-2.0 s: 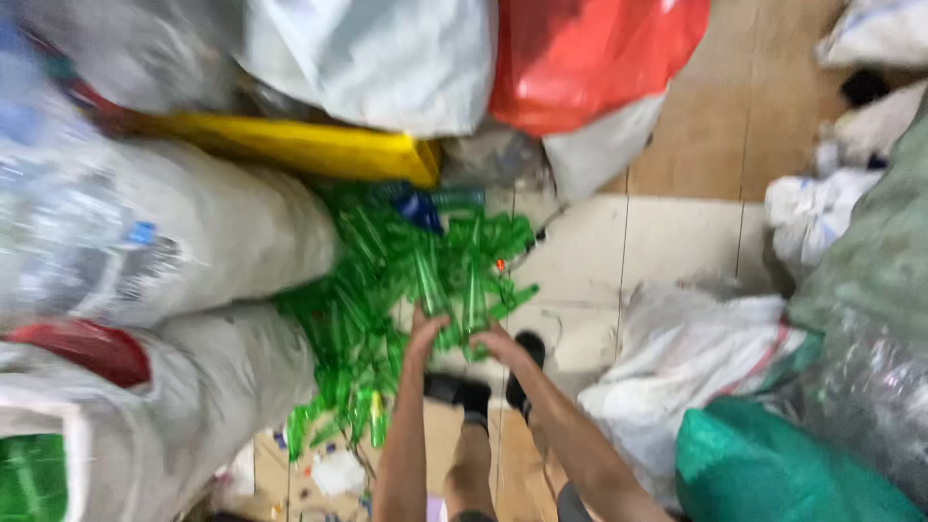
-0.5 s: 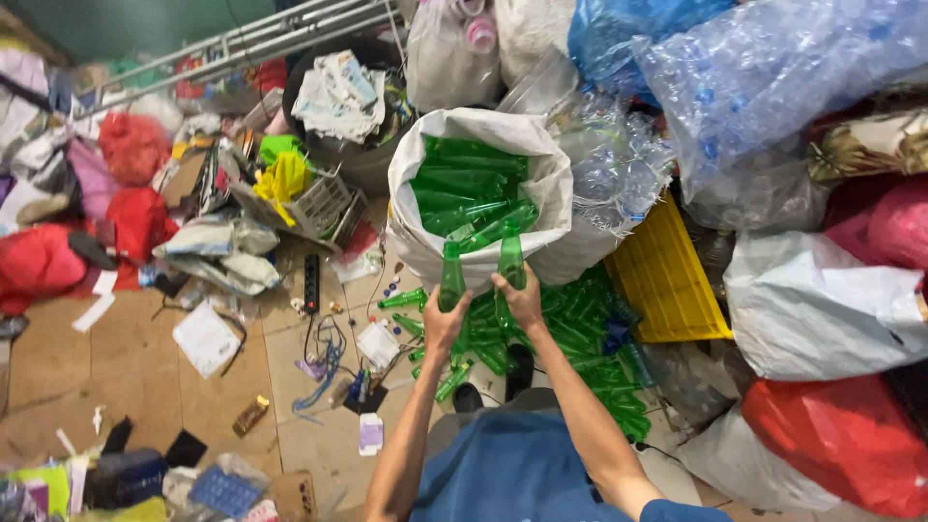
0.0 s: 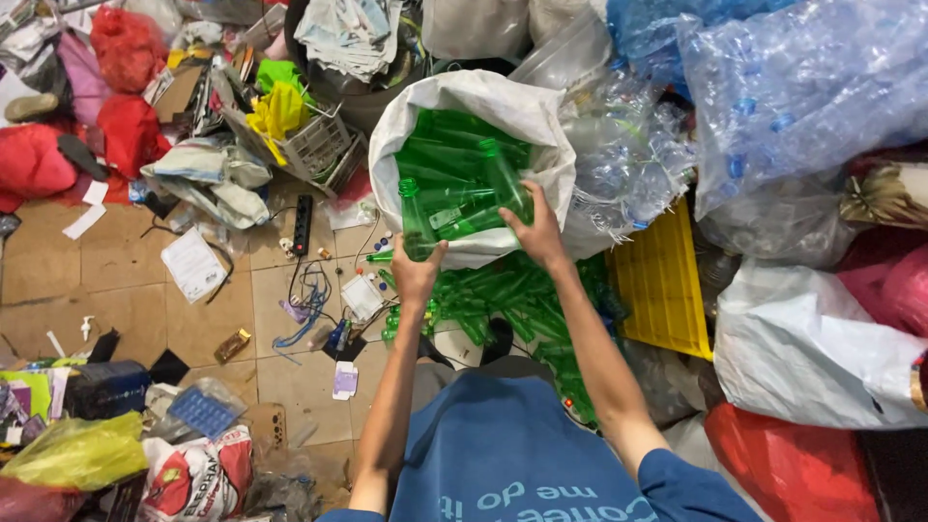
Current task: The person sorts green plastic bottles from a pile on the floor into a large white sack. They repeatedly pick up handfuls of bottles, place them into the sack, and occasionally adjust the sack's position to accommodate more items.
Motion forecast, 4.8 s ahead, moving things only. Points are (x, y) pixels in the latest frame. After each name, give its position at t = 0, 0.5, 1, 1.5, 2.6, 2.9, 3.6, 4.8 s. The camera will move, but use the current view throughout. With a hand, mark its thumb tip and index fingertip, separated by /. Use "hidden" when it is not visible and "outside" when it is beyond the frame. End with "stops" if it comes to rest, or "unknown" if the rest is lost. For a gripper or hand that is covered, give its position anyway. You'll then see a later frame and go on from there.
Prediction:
green plastic bottle: (416, 220) (406, 207) (412, 204) (431, 194) (445, 197) (442, 200) (441, 204) hidden
green plastic bottle: (506, 183) (444, 152) hidden hidden hidden hidden hidden hidden
large white woven sack: (471, 167) (471, 167) (471, 167) (471, 167) (476, 162) (480, 167) (467, 171) (424, 127)
left hand: (447, 242)/(422, 234) (429, 216)/(412, 199) (435, 207)/(404, 191) (415, 213)/(426, 201) (407, 212)/(397, 184) (408, 205)/(392, 176) (408, 224)/(401, 191) (468, 286)/(425, 261)
right hand: (501, 213)/(521, 183) (442, 176)/(442, 149) (441, 148)/(439, 141) (449, 233)/(456, 200) (464, 206)/(440, 182) (453, 219)/(442, 181) (458, 215)/(451, 197) (542, 273)/(548, 259)

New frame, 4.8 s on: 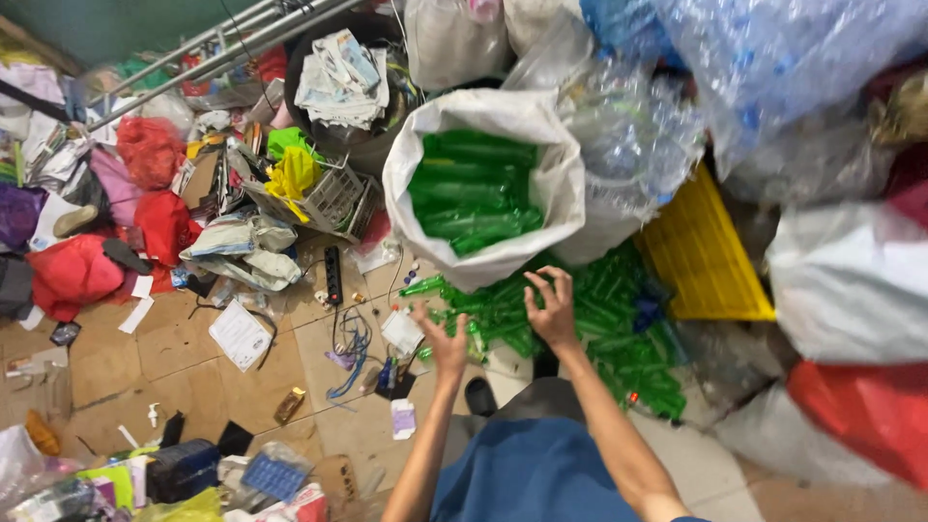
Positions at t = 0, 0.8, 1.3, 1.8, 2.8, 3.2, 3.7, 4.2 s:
green plastic bottle: hidden (594, 366) (594, 366) (553, 362) (617, 472) (585, 429) (510, 305) (435, 160)
left hand: (463, 315)/(417, 300) (546, 380)/(551, 344) (550, 381)/(554, 356) (540, 339)/(540, 335) (541, 447)/(541, 436) (519, 420)/(523, 407) (423, 318)/(421, 301) (350, 205)/(340, 190)
right hand: (529, 287)/(530, 272) (604, 431)/(625, 426) (571, 424)/(585, 420) (543, 360)/(533, 362) (612, 464)/(605, 459) (569, 429)/(598, 423) (481, 329)/(506, 308) (438, 191)/(459, 150)

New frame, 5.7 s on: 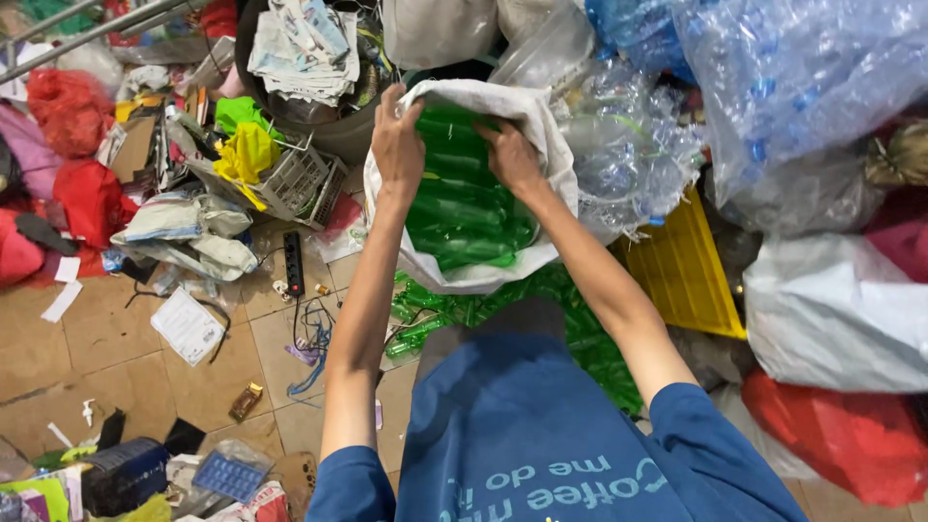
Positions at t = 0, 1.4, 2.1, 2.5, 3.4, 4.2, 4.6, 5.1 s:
green plastic bottle: hidden hidden hidden (559, 349) (551, 397) (477, 295) (437, 275) (436, 277)
green plastic bottle: hidden hidden hidden (576, 366) (609, 415) (552, 286) (508, 217) (447, 196)
large white woven sack: (470, 186) (470, 210) stops
left hand: (407, 129)/(420, 104) (522, 352)/(528, 336) (557, 356)/(558, 343) (556, 362)/(558, 344) (553, 431)/(532, 401) (499, 328)/(471, 309) (463, 301)/(442, 287) (462, 300)/(441, 289)
right hand: (493, 144)/(473, 122) (591, 423)/(612, 410) (572, 367)/(599, 362) (565, 373)/(588, 368) (593, 432)/(605, 428) (535, 310)/(553, 290) (509, 241)/(525, 210) (441, 211)/(443, 183)

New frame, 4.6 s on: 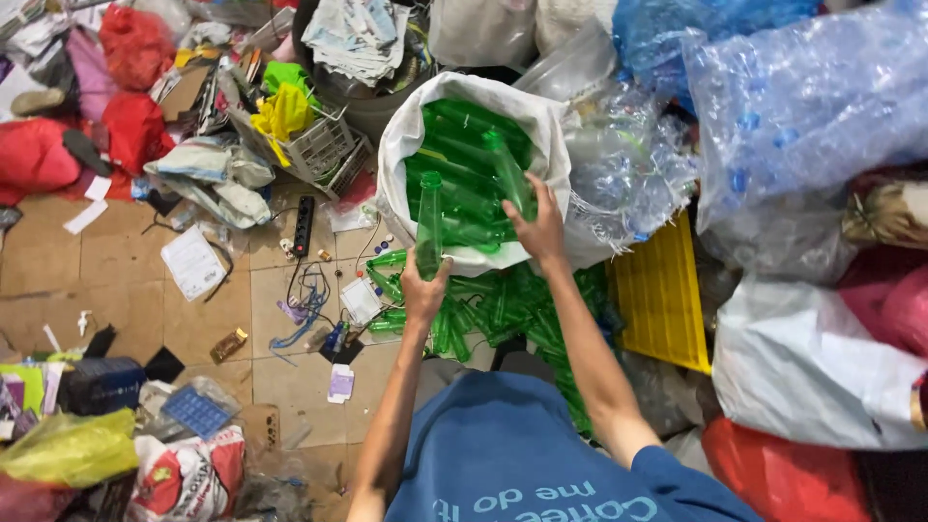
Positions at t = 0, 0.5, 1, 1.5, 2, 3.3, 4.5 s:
green plastic bottle: (428, 228) (426, 230) (431, 216) (477, 205) (445, 197) hidden hidden
green plastic bottle: (510, 177) (453, 155) hidden hidden hidden hidden hidden
left hand: (450, 258)/(431, 242) (449, 257)/(429, 244) (456, 249)/(439, 233) (473, 253)/(453, 220) (406, 237)/(397, 222) (417, 285)/(398, 259) (381, 375)/(376, 368)
right hand: (508, 202)/(529, 173) (444, 169)/(451, 140) (461, 174)/(465, 148) (490, 218)/(472, 206) (446, 219)/(460, 186) (436, 219)/(429, 210) (425, 351)/(422, 344)

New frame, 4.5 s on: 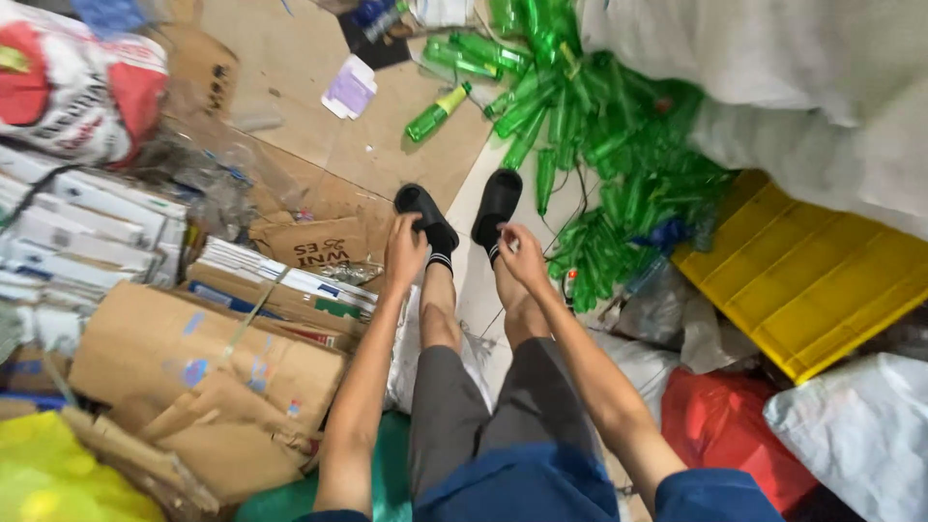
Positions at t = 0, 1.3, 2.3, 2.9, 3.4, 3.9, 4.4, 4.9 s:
green bottle with yellow label: (436, 113) (428, 168) (579, 271) (918, 181) outside outside outside outside
green plastic bottle: (522, 142) (521, 185) outside outside outside outside outside hidden
left hand: (421, 232)/(418, 215) (435, 178)/(432, 169) (614, 460)/(608, 392) outside outside outside outside outside
right hand: (501, 242)/(501, 228) (507, 185)/(526, 177) (818, 514)/(794, 475) outside outside outside outside outside

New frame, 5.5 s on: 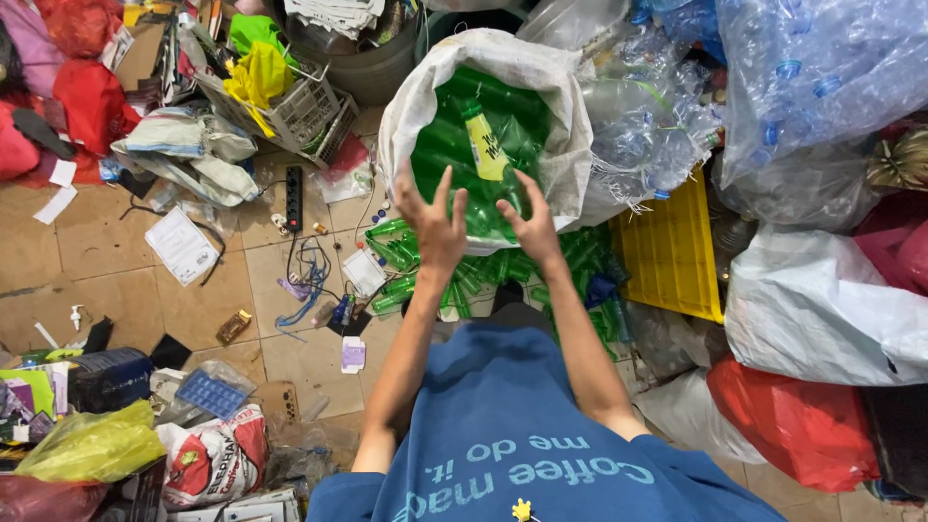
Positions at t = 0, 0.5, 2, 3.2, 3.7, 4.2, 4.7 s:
green bottle with yellow label: (490, 154) (450, 175) (487, 137) stops
green plastic bottle: hidden hidden hidden (568, 320) (558, 325) (585, 369) (541, 334)
green plastic bottle: hidden hidden hidden (594, 339) (582, 356) (619, 399) (642, 375)
large white woven sack: (486, 141) (489, 147) (504, 133) stops
left hand: (466, 193)/(451, 175) (421, 206)/(408, 172) (504, 288)/(477, 261) (557, 326)/(548, 313) (560, 328)/(555, 325) (587, 367)/(592, 374) (546, 340)/(539, 321)
right hand: (499, 203)/(510, 171) (471, 203)/(470, 164) (622, 298)/(634, 283) (577, 355)/(600, 347) (576, 376)/(585, 373) (609, 408)/(628, 404) (635, 378)/(646, 357)

